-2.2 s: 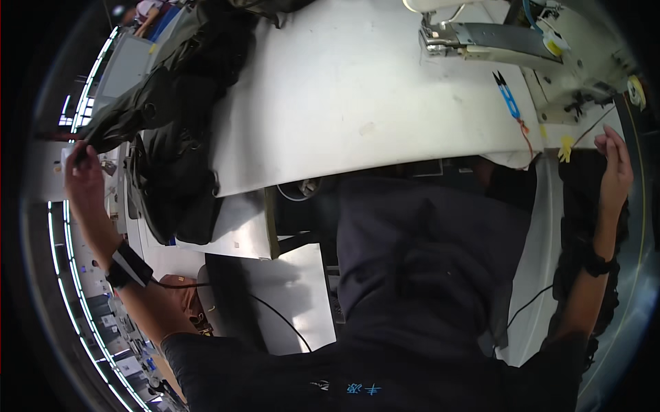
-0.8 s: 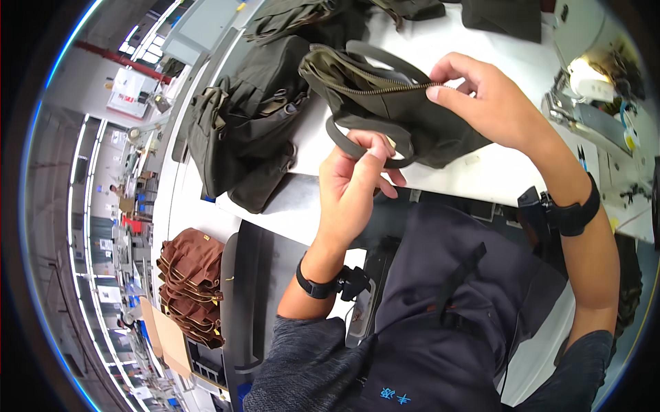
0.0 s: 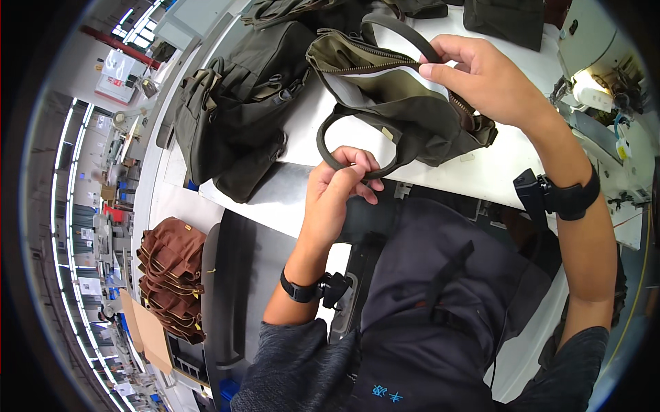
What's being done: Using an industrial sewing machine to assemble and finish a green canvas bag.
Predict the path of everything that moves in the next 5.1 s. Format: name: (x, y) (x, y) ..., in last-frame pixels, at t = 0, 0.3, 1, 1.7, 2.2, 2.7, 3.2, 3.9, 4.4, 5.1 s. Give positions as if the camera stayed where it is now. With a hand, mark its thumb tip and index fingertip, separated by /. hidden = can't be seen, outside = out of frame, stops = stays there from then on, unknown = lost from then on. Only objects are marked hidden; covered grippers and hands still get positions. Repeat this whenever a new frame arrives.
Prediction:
green canvas zippered bag: (397, 98) (402, 101) (426, 121) (441, 145) (444, 107) (452, 114) (458, 114) (459, 110) (454, 104) (452, 102)
left hand: (357, 164)/(370, 166) (368, 164)/(376, 168) (414, 175)/(422, 177) (476, 116)/(487, 108) (490, 78)/(477, 75) (496, 99)/(494, 87) (493, 93)/(491, 87) (502, 97)/(497, 87) (491, 88)/(496, 77) (486, 77)/(484, 69)
right hand: (426, 66)/(429, 71) (423, 70)/(430, 80) (435, 24)/(446, 47) (466, 47)/(472, 55) (511, 110)/(507, 98) (518, 104)/(516, 101) (521, 105)/(521, 108) (519, 109)/(514, 112) (517, 100)/(510, 88) (507, 96)/(505, 92)

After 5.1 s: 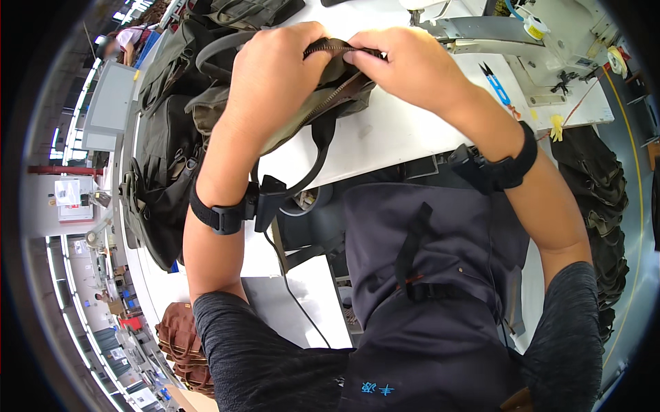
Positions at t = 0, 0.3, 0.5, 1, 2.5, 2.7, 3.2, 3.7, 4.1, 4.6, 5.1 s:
green canvas zippered bag: (304, 98) (297, 96) (299, 98) (264, 105) (296, 95) (293, 89) (305, 75) (337, 4) (341, 22) (339, 25) (332, 25)
left hand: (322, 52)/(320, 46) (317, 55)/(325, 48) (325, 63)/(329, 53) (338, 62)/(334, 55) (300, 135)/(328, 109) (281, 120)/(311, 88) (263, 117)/(294, 97) outside outside outside outside
right hand: (354, 55)/(356, 52) (349, 52)/(353, 48) (352, 56)/(354, 54) (367, 60)/(363, 51) (396, 124)/(379, 92) (381, 130)/(366, 90) (430, 113)/(423, 86) (452, 18)/(450, 11) (426, 4)/(423, 1) (425, 7)/outside (431, 14)/(431, 5)

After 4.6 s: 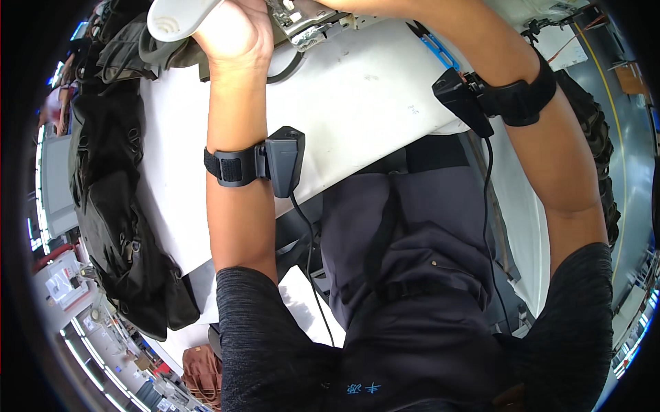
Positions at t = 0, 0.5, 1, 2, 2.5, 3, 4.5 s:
green canvas zippered bag: (196, 49) (187, 53) (185, 60) (185, 73) (191, 74) (193, 84) (191, 95)
left hand: outside (187, 9)/outside (191, 18)/outside (199, 71)/(233, 23) (227, 28)/outside (235, 23)/(258, 7) (231, 21)/outside
right hand: outside outside outside outside outside (285, 3)/outside (264, 3)/outside

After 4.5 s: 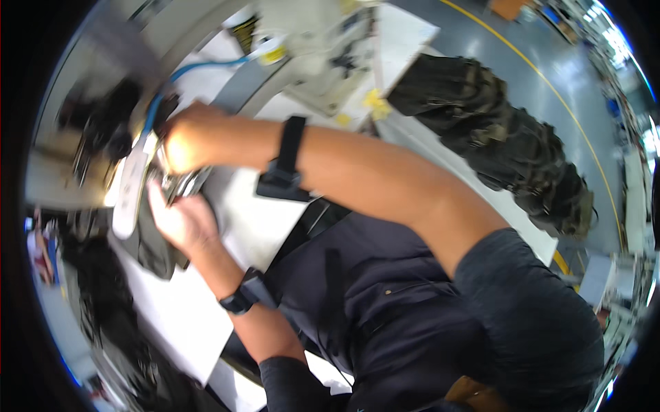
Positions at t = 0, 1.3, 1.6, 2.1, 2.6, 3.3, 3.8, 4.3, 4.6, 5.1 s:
green canvas zippered bag: (150, 242) (151, 230) (149, 230) (152, 228) (148, 231) stops
left hand: (152, 183)/(157, 162) (157, 180)/(161, 157) (153, 176)/(159, 151) (155, 175)/(162, 151) (158, 172)/(162, 153) (172, 193)/(180, 185) (177, 197)/(186, 180) (159, 189)/(174, 162) (163, 190)/(176, 163) (166, 191)/(180, 166)
right hand: (166, 162)/(175, 149) (162, 156)/(178, 153) (158, 147)/(165, 145) (165, 147)/(170, 134) (171, 145)/(185, 142) (178, 138)/(192, 131) (182, 145)/(195, 135) (182, 156)/(184, 138) (186, 168)/(193, 144) (188, 154)/(191, 129)

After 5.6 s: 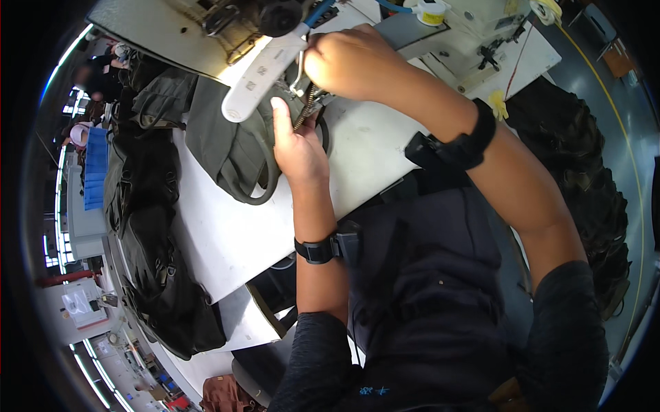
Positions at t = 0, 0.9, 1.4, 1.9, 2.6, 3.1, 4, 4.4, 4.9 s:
green canvas zippered bag: (232, 134) (229, 133) (229, 136) (231, 134) (241, 129) (240, 129) (236, 120) (253, 125) (257, 120)
left hand: (270, 103)/(289, 85) (252, 105)/(272, 75) (269, 98)/(287, 79) (277, 98)/(293, 84) (289, 113)/(287, 98) (298, 122)/(308, 117) (312, 129)/(301, 124) (291, 126)/(287, 126) (261, 117)/(253, 117)
right hand: (311, 80)/(320, 62) (333, 73)/(317, 59) (326, 81)/(316, 71) (295, 60)/(307, 57) (303, 58)/(322, 59) (301, 57)/(318, 58) (308, 62)/(317, 58) (316, 62)/(315, 54) (314, 61)/(313, 54)

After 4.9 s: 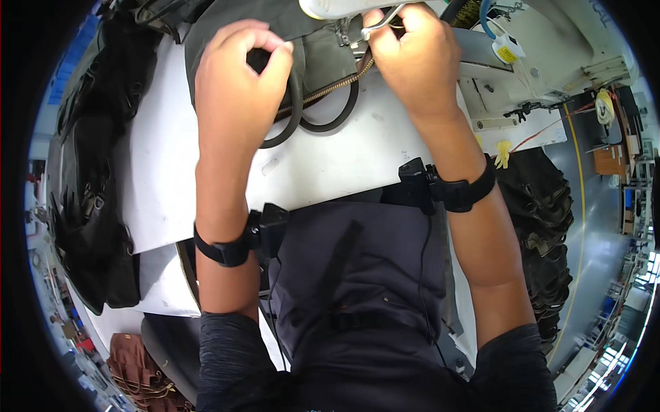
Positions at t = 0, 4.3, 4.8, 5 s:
green canvas zippered bag: (278, 51) (249, 46) (244, 47) (243, 48)
left hand: (286, 49)/(274, 46) (300, 89)/(334, 60) stops
right hand: (380, 23)/(385, 16) (355, 68)/(343, 84) (355, 61)/(343, 77) (354, 63)/(339, 78)

